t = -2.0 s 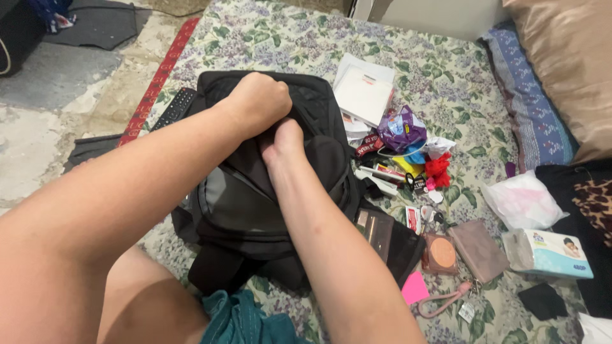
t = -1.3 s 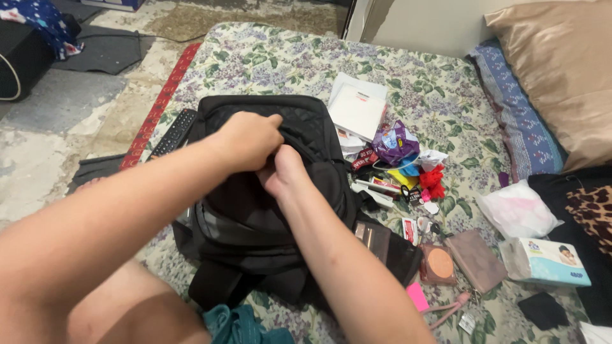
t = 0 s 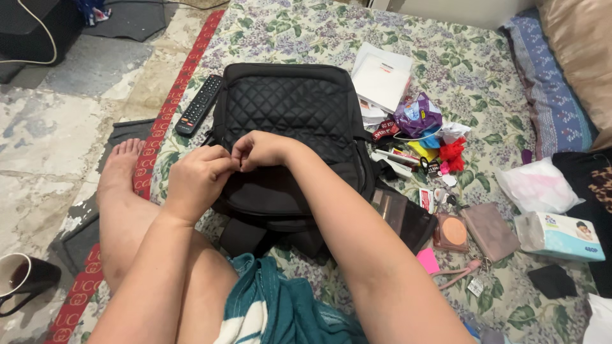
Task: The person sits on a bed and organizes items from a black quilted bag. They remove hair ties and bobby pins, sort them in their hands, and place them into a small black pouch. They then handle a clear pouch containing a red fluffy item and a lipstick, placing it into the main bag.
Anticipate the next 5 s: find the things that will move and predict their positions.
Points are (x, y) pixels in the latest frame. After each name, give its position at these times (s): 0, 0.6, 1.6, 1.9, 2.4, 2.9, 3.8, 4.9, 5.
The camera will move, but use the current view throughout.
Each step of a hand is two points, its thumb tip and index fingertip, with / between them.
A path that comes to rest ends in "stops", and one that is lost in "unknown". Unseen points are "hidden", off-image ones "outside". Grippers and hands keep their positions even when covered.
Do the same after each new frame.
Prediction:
teal striped towel: (277, 306) (277, 306) (277, 306) (277, 306) (335, 339) (326, 340) outside outside outside
left hand: (232, 166)/(232, 168) (230, 170)/(228, 166) (240, 185)/(230, 174) (257, 195)/(250, 168) outside/(357, 322) outside outside outside outside
right hand: (245, 170)/(238, 166) (239, 170)/(230, 165) (350, 162)/(365, 145) (402, 261)/(400, 259) (411, 318)/(412, 313) (375, 327)/(378, 319) outside (452, 322)/(455, 316) (446, 329)/(462, 317)

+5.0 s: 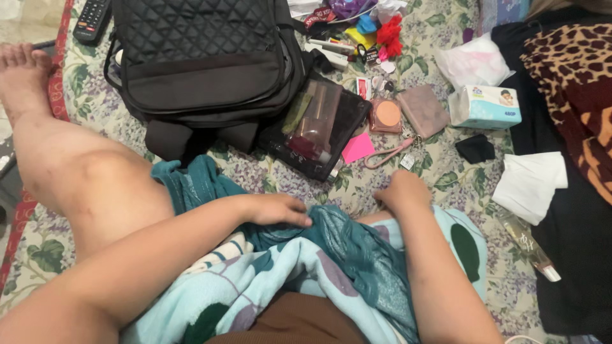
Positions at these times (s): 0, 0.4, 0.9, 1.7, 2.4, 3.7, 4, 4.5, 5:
black mesh pouch: (314, 125) (314, 125) (314, 125) (314, 125) (314, 125) (330, 112) stops
clear pink cosmetics pouch: (315, 117) (315, 117) (315, 117) (315, 117) (315, 117) (315, 117) (315, 117) (325, 104) (330, 100)
teal striped towel: (282, 234) (284, 217) (284, 217) (213, 204) (232, 200) stops
dusty pink wristlet wallet: (423, 111) (423, 111) (423, 111) (423, 111) (429, 92) (442, 65) stops
left hand: (305, 223)/(303, 220) (293, 168)/(293, 162) (293, 122)/(292, 102) (135, 180)/(122, 147) (314, 154)/(320, 110) (297, 148)/(326, 109) (312, 148)/(326, 100) (316, 150)/(330, 102) (316, 156)/(329, 103)
right hand: (378, 196)/(393, 186) (382, 143)/(385, 148) (366, 130)/(367, 124) (407, 174)/(413, 168) (425, 132)/(429, 125) (377, 112)/(382, 105) (354, 130)/(357, 129) (337, 124)/(338, 119) (340, 121)/(341, 117)

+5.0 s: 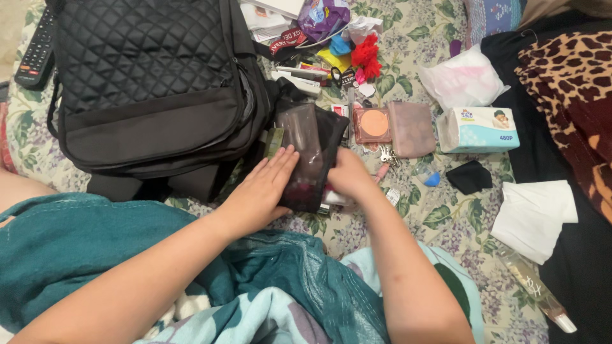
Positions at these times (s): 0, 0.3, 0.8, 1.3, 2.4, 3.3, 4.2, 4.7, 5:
black mesh pouch: (301, 158) (298, 156) (300, 157) (303, 160) (302, 166) (289, 123) (296, 100) (313, 100) (299, 104)
clear pink cosmetics pouch: (301, 145) (367, 153) (426, 125) (428, 132) stops
yellow-green tube: (274, 142) (274, 142) (274, 142) (274, 142) (295, 164) (325, 148) hidden hidden hidden
silver cosmetic pen: hidden (296, 142) (296, 142) (296, 142) (312, 162) (353, 156) hidden hidden hidden
left hand: (286, 213)/(295, 156) (285, 217)/(293, 158) (281, 214)/(296, 157) (286, 195)/(272, 143) (276, 170)/(262, 139) (252, 129)/(247, 94) (240, 104)/(228, 103) (260, 124)/(238, 121) (247, 113)/(239, 105)
right hand: (314, 168)/(317, 160) (391, 152)/(388, 145) (446, 142)/(451, 135) (351, 162)/(355, 161) (323, 184)/(328, 174) (317, 219)/(334, 199) (316, 158)/(308, 143) (305, 157)/(300, 155) (304, 162)/(299, 153)

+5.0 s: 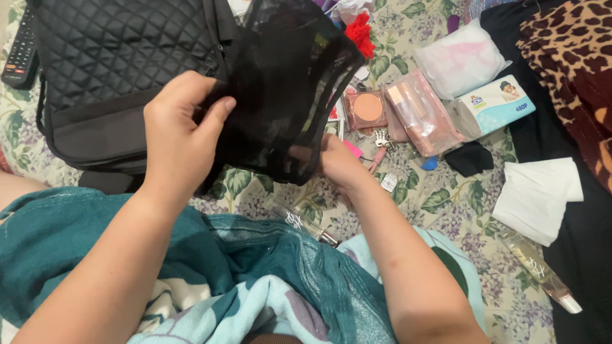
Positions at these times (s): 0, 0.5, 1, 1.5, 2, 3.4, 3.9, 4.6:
black mesh pouch: (287, 91) (283, 101) (270, 146) (151, 82) (205, 73) (102, 73) stops
yellow-green tube: hidden hidden hidden (304, 136) (315, 138) hidden (323, 125) (323, 125)
black hair tie: hidden (272, 164) (272, 164) (272, 164) (272, 164) (305, 133) (293, 133) (293, 133)
bunch of black bobby pins: hidden (270, 146) (270, 146) (270, 146) (270, 146) (281, 148) (286, 151) (287, 153)
left hand: (230, 102)/(220, 95) (236, 115)/(149, 39) (236, 144)/(247, 135) (88, 107)/(96, 95) (229, 138)/(234, 112) (272, 157)/(267, 150) (269, 148)/(264, 146) (269, 149)/(275, 146)
right hand: (296, 151)/(291, 143) (345, 141)/(346, 133) (334, 147)/(323, 124) (322, 147)/(315, 126) (315, 148)/(318, 128) (306, 139)/(310, 122) (305, 154)/(303, 146) (304, 157)/(302, 150)

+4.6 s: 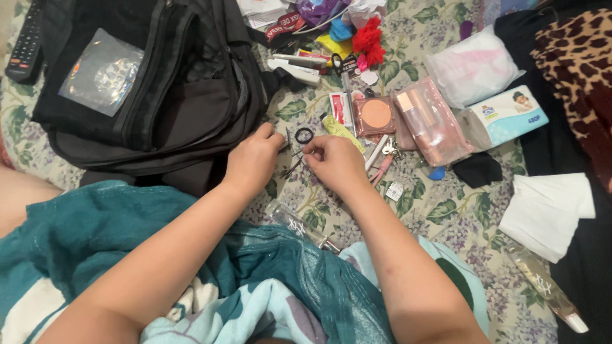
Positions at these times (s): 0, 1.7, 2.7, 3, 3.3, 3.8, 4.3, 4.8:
bunch of black bobby pins: (292, 155) (293, 155) (282, 150) (282, 149) (289, 149) (320, 152) (324, 156) (318, 150)
left hand: (273, 150)/(279, 147) (122, 187)/(121, 172) (267, 154)/(260, 153) (271, 149)/(268, 142) (283, 148)/(281, 138) (274, 157)/(267, 148) (281, 153)/(277, 151) (289, 150)/(291, 145)
right hand: (308, 159)/(307, 152) (308, 169)/(314, 166) (310, 151)/(302, 140) (307, 155)/(303, 149) (306, 140)/(295, 139) (331, 130)/(321, 129) (326, 132)/(319, 138) (320, 132)/(310, 141)

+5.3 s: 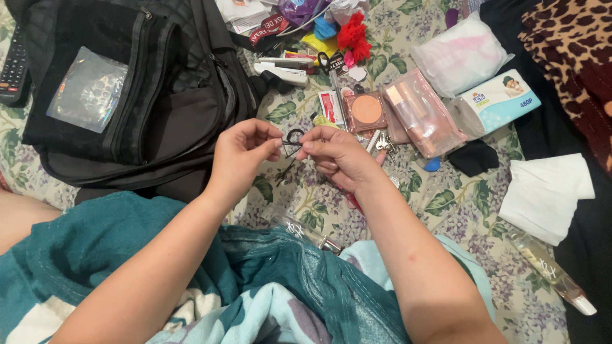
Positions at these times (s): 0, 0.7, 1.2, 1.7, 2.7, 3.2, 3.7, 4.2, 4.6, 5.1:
bunch of black bobby pins: (298, 144) (297, 149) (294, 158) (297, 172) (320, 151) (311, 161) (308, 158) (329, 156) (323, 158) (318, 147)
left hand: (279, 142)/(279, 137) (273, 138)/(273, 132) (279, 153)/(282, 149) (283, 174)/(288, 169) (284, 179)/(277, 172) (288, 169)/(287, 167) (281, 153)/(285, 135) (286, 147)/(271, 140) (281, 145)/(276, 145) (304, 138)/(303, 132)
right hand: (308, 145)/(305, 140) (309, 154)/(302, 149) (304, 162)/(293, 155) (303, 141)/(280, 158) (325, 133)/(320, 131) (314, 140)/(305, 149) (312, 134)/(297, 150) (328, 133)/(323, 133) (323, 138)/(312, 135) (326, 129)/(315, 126)

